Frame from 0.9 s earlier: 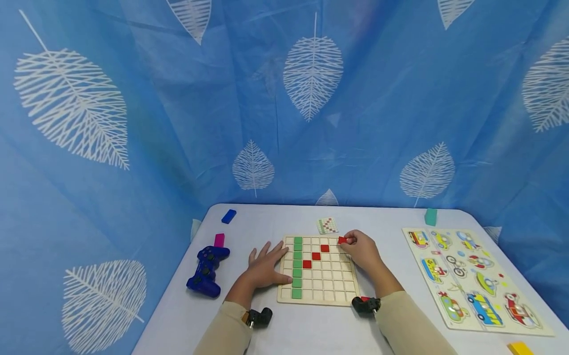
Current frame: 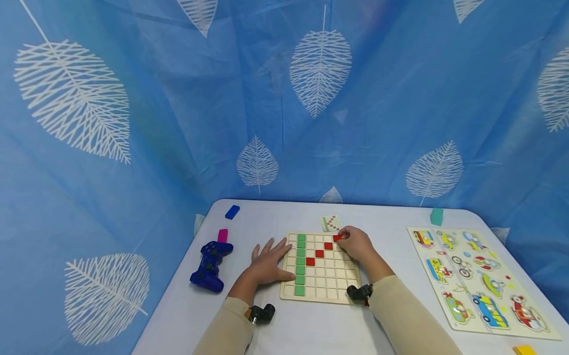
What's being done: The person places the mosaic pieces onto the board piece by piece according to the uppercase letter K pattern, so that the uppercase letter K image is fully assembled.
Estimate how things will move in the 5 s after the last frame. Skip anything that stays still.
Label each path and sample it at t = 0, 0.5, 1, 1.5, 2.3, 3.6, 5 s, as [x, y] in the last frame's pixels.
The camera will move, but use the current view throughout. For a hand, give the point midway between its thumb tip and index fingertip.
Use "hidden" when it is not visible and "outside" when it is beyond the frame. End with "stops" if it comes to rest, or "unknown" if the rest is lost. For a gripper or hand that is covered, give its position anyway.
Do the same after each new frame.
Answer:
red square mosaic tile: hidden hidden hidden hidden [359, 252] [354, 250] [321, 270]
right hand: [340, 240] [338, 239] [340, 240] [347, 237] [365, 254] [355, 254] [321, 274]

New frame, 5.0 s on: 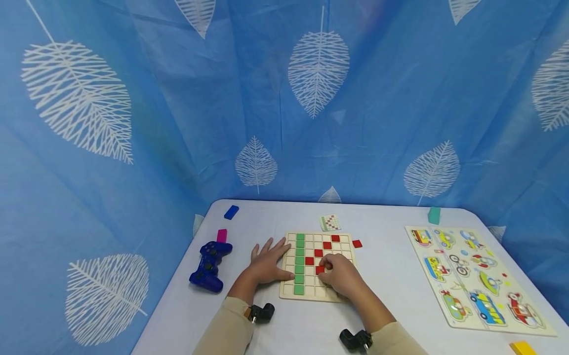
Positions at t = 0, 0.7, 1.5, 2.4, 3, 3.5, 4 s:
red square mosaic tile: hidden hidden [368, 300] [377, 289] [374, 288] [351, 281] [330, 280]
right hand: [321, 273] [325, 271] [365, 294] [377, 295] [375, 295] [350, 287] [330, 287]

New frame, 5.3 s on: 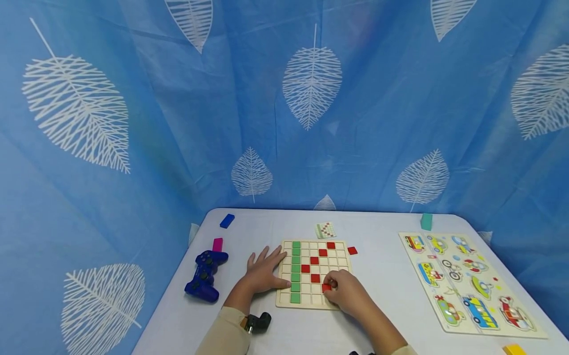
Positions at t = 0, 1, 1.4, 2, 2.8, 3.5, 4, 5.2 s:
red square mosaic tile: [352, 250] [352, 251] [352, 250] [353, 252] [356, 252] [346, 268] [342, 295] [346, 299]
right hand: [328, 293] [358, 254] [355, 253] [355, 256] [357, 257] [346, 273] [343, 300] [347, 306]

